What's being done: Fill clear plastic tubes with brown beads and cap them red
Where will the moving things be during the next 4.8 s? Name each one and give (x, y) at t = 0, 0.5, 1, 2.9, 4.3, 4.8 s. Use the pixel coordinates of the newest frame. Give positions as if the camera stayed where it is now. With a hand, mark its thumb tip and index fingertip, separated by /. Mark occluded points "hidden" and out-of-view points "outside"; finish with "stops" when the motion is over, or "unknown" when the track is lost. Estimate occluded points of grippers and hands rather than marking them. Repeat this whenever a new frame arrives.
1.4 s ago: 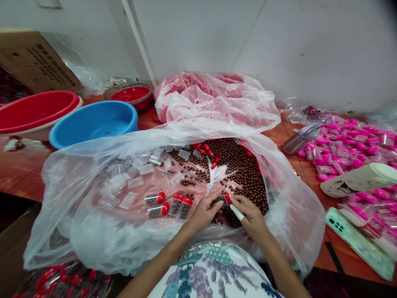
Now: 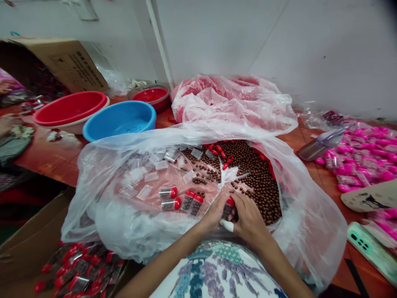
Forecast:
left hand: (229, 193)/(235, 191) (179, 186)/(192, 190) (172, 211)/(173, 189) (21, 224)/(7, 222) (216, 133)/(217, 128) (226, 141)/(229, 137)
right hand: (229, 217)/(229, 195) (220, 217)/(212, 201) (198, 210)/(178, 203) unknown

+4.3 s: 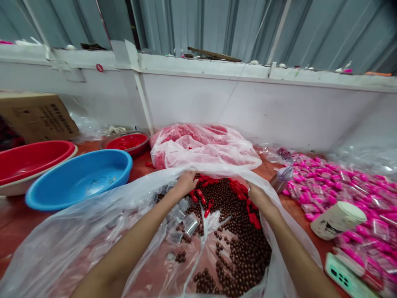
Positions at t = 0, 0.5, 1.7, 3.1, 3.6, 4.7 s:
clear plastic tube: hidden hidden hidden (223, 240) (228, 240) (221, 250)
red cap: hidden hidden hidden (243, 250) (243, 256) (240, 240)
left hand: (198, 179)/(198, 174) (208, 185)/(210, 181) unknown

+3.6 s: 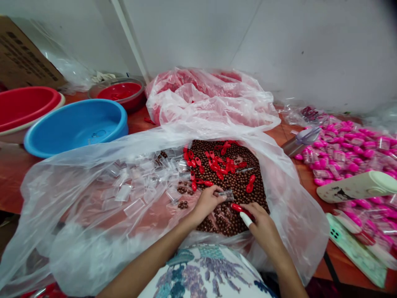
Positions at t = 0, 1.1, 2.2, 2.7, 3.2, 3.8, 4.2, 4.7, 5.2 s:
clear plastic tube: (226, 195) (218, 204) (217, 208) (208, 206) (200, 214) (204, 207) (205, 207) (209, 202) (209, 206)
red cap: (239, 209) (239, 198) (227, 200) (231, 187) hidden hidden hidden hidden hidden
red cap: hidden hidden hidden hidden hidden hidden (221, 171) (230, 190) (216, 201)
left hand: (226, 198)/(224, 194) (219, 212)/(220, 203) (217, 211)/(219, 199) (207, 212)/(213, 200) (201, 218)/(208, 203) (205, 209)/(209, 198) (206, 207)/(210, 197) (209, 203)/(212, 195) (210, 207)/(213, 196)
right hand: (246, 215)/(238, 205) (238, 204)/(243, 187) (223, 203)/(225, 202) (224, 196)/(226, 197) (150, 95)/(142, 79) (217, 175)/(216, 168) (226, 179)/(223, 174) (228, 196)/(224, 186) (225, 211)/(215, 197)

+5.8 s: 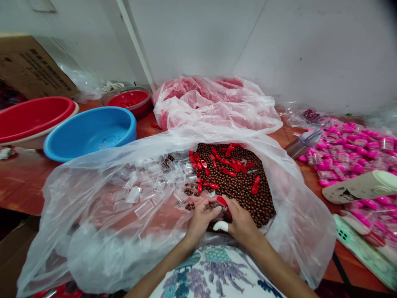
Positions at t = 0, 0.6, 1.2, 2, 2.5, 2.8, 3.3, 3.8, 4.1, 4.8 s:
clear plastic tube: (217, 210) (211, 204) (216, 208) (215, 210) (215, 220) (214, 223) (183, 218) stops
red cap: (222, 202) (219, 201) (221, 204) (222, 204) (218, 209) (215, 213) (180, 210) stops
clear plastic tube: hidden hidden hidden hidden hidden hidden hidden (185, 193) (212, 201) (234, 194)
red cap: hidden hidden hidden hidden hidden hidden hidden (218, 190) (244, 190) (239, 201)
left hand: (221, 208)/(221, 201) (215, 203)/(214, 192) (219, 208)/(220, 201) (220, 207)/(221, 200) (211, 199)/(220, 196) (211, 205)/(217, 197) (176, 202)/(182, 195) (184, 196)/(186, 191) (211, 198)/(213, 195) (234, 192)/(235, 187)
right hand: (220, 219)/(221, 197) (240, 200)/(229, 192) (226, 204)/(220, 200) (230, 214)/(229, 198) (219, 226)/(218, 202) (216, 229)/(214, 205) (200, 215)/(193, 197) (221, 195)/(217, 185) (248, 192)/(244, 183) (243, 203)/(242, 189)

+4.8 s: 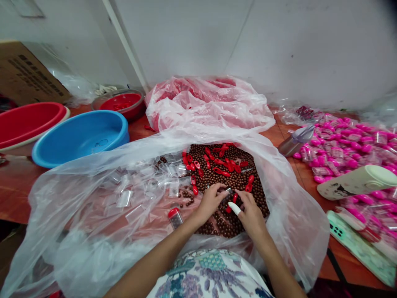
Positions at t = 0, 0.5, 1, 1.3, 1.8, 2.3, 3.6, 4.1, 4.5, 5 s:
clear plastic tube: (227, 195) (228, 196) (220, 200) (218, 202) (218, 205) (218, 207) (215, 212) (217, 213) (215, 214) (215, 216)
red cap: (233, 202) (234, 205) (234, 198) (232, 198) (226, 198) (225, 199) (220, 205) (222, 206) (219, 206) (219, 208)
left hand: (227, 193)/(228, 188) (227, 198)/(227, 187) (219, 203)/(220, 192) (217, 209)/(216, 194) (217, 215)/(218, 197) (216, 215)/(218, 199) (214, 216)/(217, 201) (214, 216)/(218, 203) stops
right hand: (236, 203)/(235, 189) (237, 207)/(235, 191) (240, 202)/(240, 196) (240, 207)/(237, 196) (234, 204)/(230, 194) (231, 204)/(226, 196) (227, 212)/(221, 202) (229, 214)/(224, 204) (231, 217)/(221, 206) (227, 220)/(220, 208)

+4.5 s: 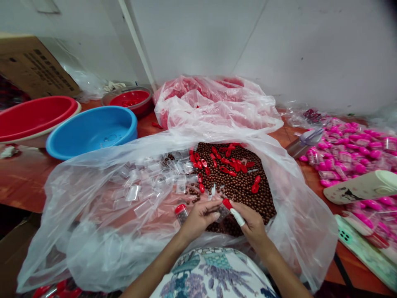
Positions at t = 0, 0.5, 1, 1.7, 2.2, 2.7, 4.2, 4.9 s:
clear plastic tube: (223, 211) (222, 213) (219, 221) (206, 216) (209, 220) (214, 234) hidden hidden
red cap: (227, 204) (227, 205) (222, 212) (211, 206) (214, 209) (218, 220) hidden hidden
clear plastic tube: hidden hidden hidden hidden hidden hidden (182, 183) (216, 196)
left hand: (222, 215)/(225, 201) (222, 215)/(225, 202) (220, 204)/(227, 201) (204, 201)/(213, 196) (208, 203)/(218, 199) (209, 211)/(225, 211) (176, 196)/(184, 190) (219, 199)/(221, 198)
right hand: (238, 215)/(229, 203) (234, 218)/(227, 206) (221, 227)/(221, 207) (226, 196)/(220, 196) (218, 220)/(213, 204) (220, 246)/(221, 216) (251, 201)/(238, 186) (259, 196)/(250, 182)

